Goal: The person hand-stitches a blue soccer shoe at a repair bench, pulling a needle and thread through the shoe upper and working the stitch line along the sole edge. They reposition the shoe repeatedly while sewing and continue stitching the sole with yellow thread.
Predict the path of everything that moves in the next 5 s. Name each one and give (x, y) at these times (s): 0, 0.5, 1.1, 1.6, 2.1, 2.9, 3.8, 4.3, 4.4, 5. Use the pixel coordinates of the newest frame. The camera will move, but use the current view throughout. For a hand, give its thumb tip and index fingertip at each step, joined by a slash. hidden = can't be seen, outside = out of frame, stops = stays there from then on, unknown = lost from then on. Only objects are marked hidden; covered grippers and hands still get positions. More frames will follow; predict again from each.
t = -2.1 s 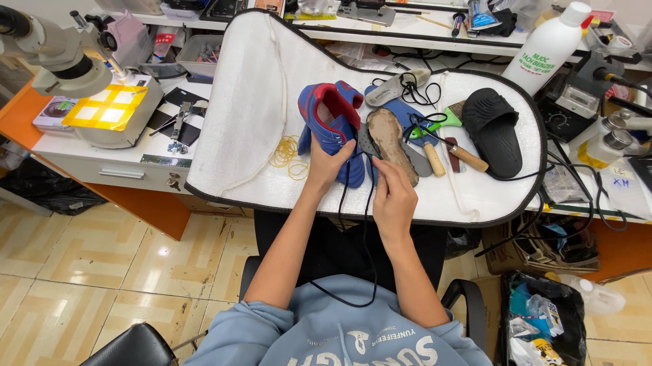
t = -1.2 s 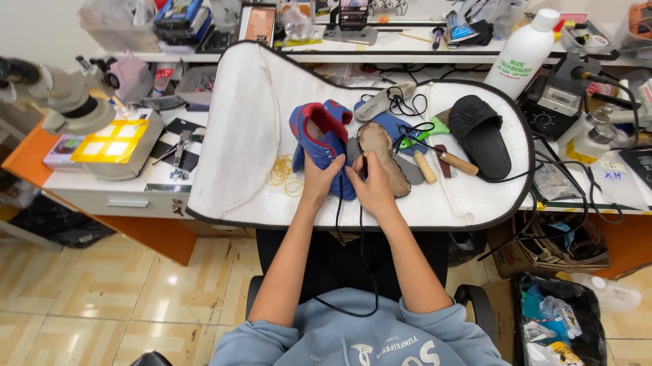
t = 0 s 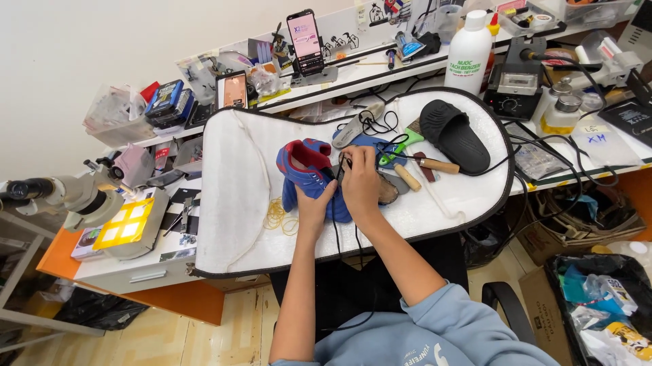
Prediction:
black shoelace: (343, 166) (389, 155) (351, 192) (348, 198) (347, 184) (442, 170) (353, 210) (341, 197) (339, 196) (353, 190)
left hand: (341, 179)/(303, 165) (343, 178)/(305, 165) (342, 180)/(308, 167) (342, 179)/(307, 166) (343, 182)/(310, 166) (338, 188)/(308, 169) (323, 193)/(264, 175) (321, 198)/(264, 174) (322, 199)/(266, 174) (325, 196)/(279, 171)
right hand: (350, 159)/(345, 153) (401, 149)/(399, 149) (340, 194)/(339, 179) (341, 201)/(340, 196) (345, 186)/(346, 184) (490, 160)/(496, 162) (337, 210)/(332, 201) (331, 195)/(334, 193) (329, 191)/(331, 190) (343, 182)/(345, 184)

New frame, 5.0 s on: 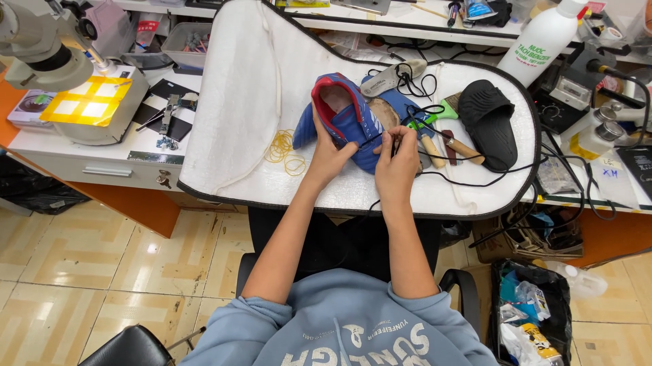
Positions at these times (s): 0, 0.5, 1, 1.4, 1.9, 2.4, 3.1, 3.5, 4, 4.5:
blue soccer shoe with red lining: (348, 118) (346, 117) (341, 114) (351, 119) (330, 153) (381, 259) (501, 169) (523, 161) (487, 164) (483, 158)
black shoelace: (394, 145) (385, 157) (374, 137) (437, 113) stops
detached black and tan shoe sole: (388, 120) (388, 120) (388, 120) (388, 120) (388, 120) (388, 120) (392, 138) (400, 141) (409, 137) (339, 140)
left hand: (358, 142)/(312, 95) (359, 145)/(317, 102) (358, 141)/(310, 104) (360, 139)/(315, 100) (314, 148)/(331, 138) (388, 236)/(399, 237) (388, 115)/(366, 117) (396, 116)/(385, 113) (426, 129)/(390, 112) (327, 119)/(332, 102)
right hand: (387, 133)/(389, 136) (372, 150)/(377, 147) (369, 130)/(372, 132) (428, 98)/(434, 100) (501, 111)/(503, 103) (489, 255)/(420, 191) (530, 217)/(478, 192) (551, 205)/(491, 189) (520, 205)/(469, 190) (506, 201)/(459, 184)

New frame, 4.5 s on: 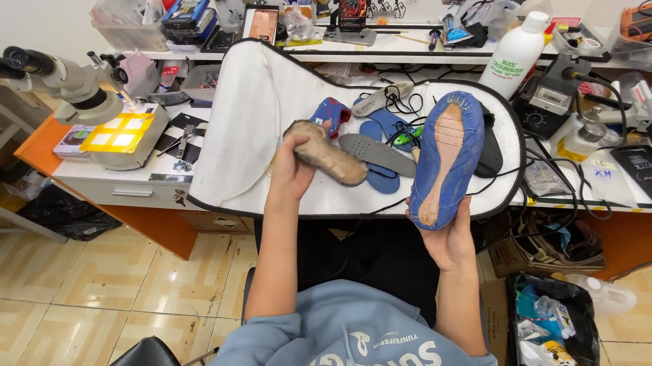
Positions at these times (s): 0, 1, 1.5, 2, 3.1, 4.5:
blue soccer shoe with red lining: (446, 159) (350, 194) (367, 193) (357, 188) (392, 208) (380, 209)
detached black and tan shoe sole: (326, 154) (316, 172) (334, 189) (325, 171) (375, 213) (381, 233)
left hand: (308, 134)/(315, 120) (305, 181)/(307, 144) (314, 174)/(322, 155) (366, 183)/(331, 141) (367, 173)/(374, 141) (380, 190)/(375, 182)
right hand: (469, 196)/(430, 184) (354, 238)/(381, 188) (361, 232)/(383, 190) (354, 237)/(374, 192) (363, 242)/(403, 170) (383, 222)/(388, 198)

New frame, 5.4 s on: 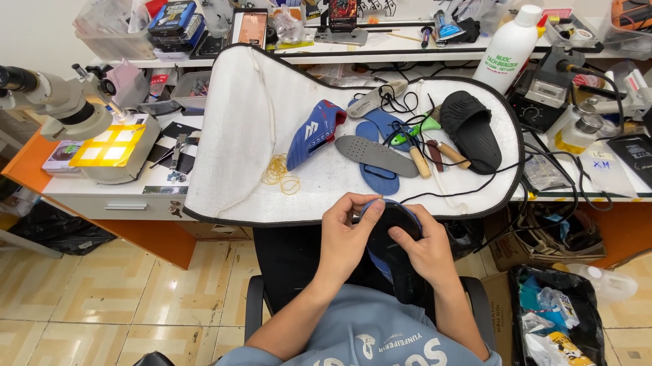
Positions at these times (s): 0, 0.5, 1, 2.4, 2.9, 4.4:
blue soccer shoe with red lining: (387, 239) (385, 245) (398, 240) (390, 252) (400, 259) (426, 282)
detached black and tan shoe sole: (397, 247) (396, 252) (414, 245) (399, 261) (418, 265) (448, 287)
yellow rubber band: hidden hidden (284, 187) (363, 214) (370, 223) (386, 261)
left hand: (383, 201)/(381, 199) (380, 207)/(376, 202) (289, 194)/(286, 191) (367, 207)/(367, 217) (359, 214)/(362, 231) (351, 210)/(363, 238)
right hand: (389, 224)/(393, 213) (388, 226)/(390, 208) (408, 215)/(412, 203) (387, 243)/(382, 213) (407, 230)/(401, 208) (450, 289)/(431, 256)

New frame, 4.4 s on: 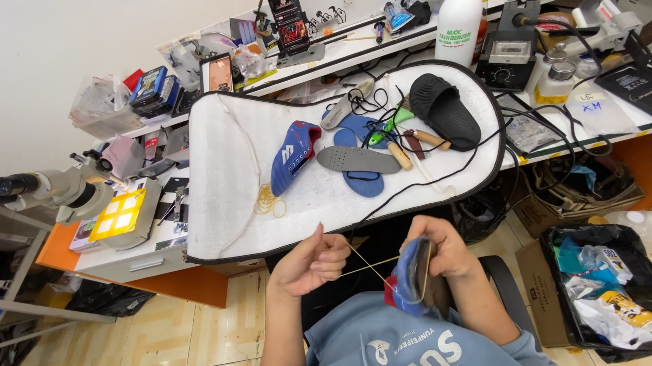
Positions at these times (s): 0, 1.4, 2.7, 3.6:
blue soccer shoe with red lining: (410, 277) (389, 252) (398, 233) (380, 215)
detached black and tan shoe sole: (432, 277) (401, 257) (411, 236) (379, 222)
yellow rubber band: (367, 264) (385, 233) (386, 219) (375, 221)
left hand: (323, 223)/(340, 247) (396, 284)/(378, 279) (360, 264)/(359, 261) (365, 224)/(363, 219)
right hand: (431, 279)/(412, 248) (378, 227)/(380, 213) (408, 206)/(414, 193) (376, 228)/(388, 212)

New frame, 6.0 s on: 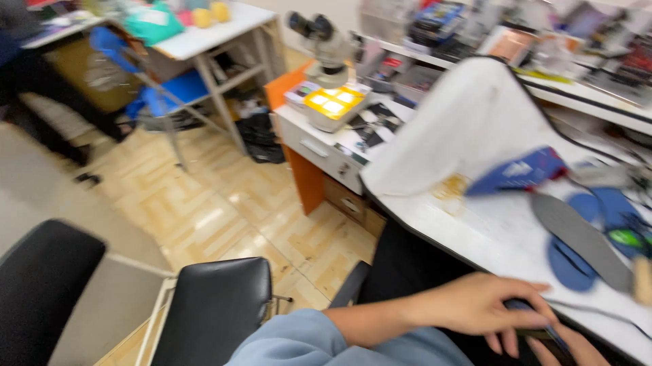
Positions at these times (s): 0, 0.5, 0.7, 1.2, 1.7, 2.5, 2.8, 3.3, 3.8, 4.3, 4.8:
blue soccer shoe with red lining: (540, 327) (518, 296) (567, 307) (595, 341) (574, 345) (538, 303) (555, 304) (524, 315) (511, 328) (529, 348) outside
detached black and tan shoe sole: (530, 330) (511, 301) (533, 294) (577, 350) (581, 362) (558, 319) (572, 318) (538, 325) (517, 338) (544, 354) outside
yellow rubber band: hidden hidden hidden (582, 317) (589, 330) (566, 273) (586, 273) (526, 283) (492, 303) (525, 314) (558, 363)
yellow rubber band: (455, 208) (455, 208) (455, 208) (455, 208) (455, 208) (455, 208) (454, 208) (459, 204) (516, 297) (505, 277) (551, 299)
left hand: (547, 325)/(555, 327) (588, 341)/(548, 329) (606, 347)/(586, 316) (585, 333)/(570, 285) (564, 299)/(558, 268) (531, 272)/(532, 256) (457, 201)/(445, 202) (486, 207)/(480, 207) (558, 304)/(554, 271) (539, 267)/(531, 249) (531, 261)/(572, 263)

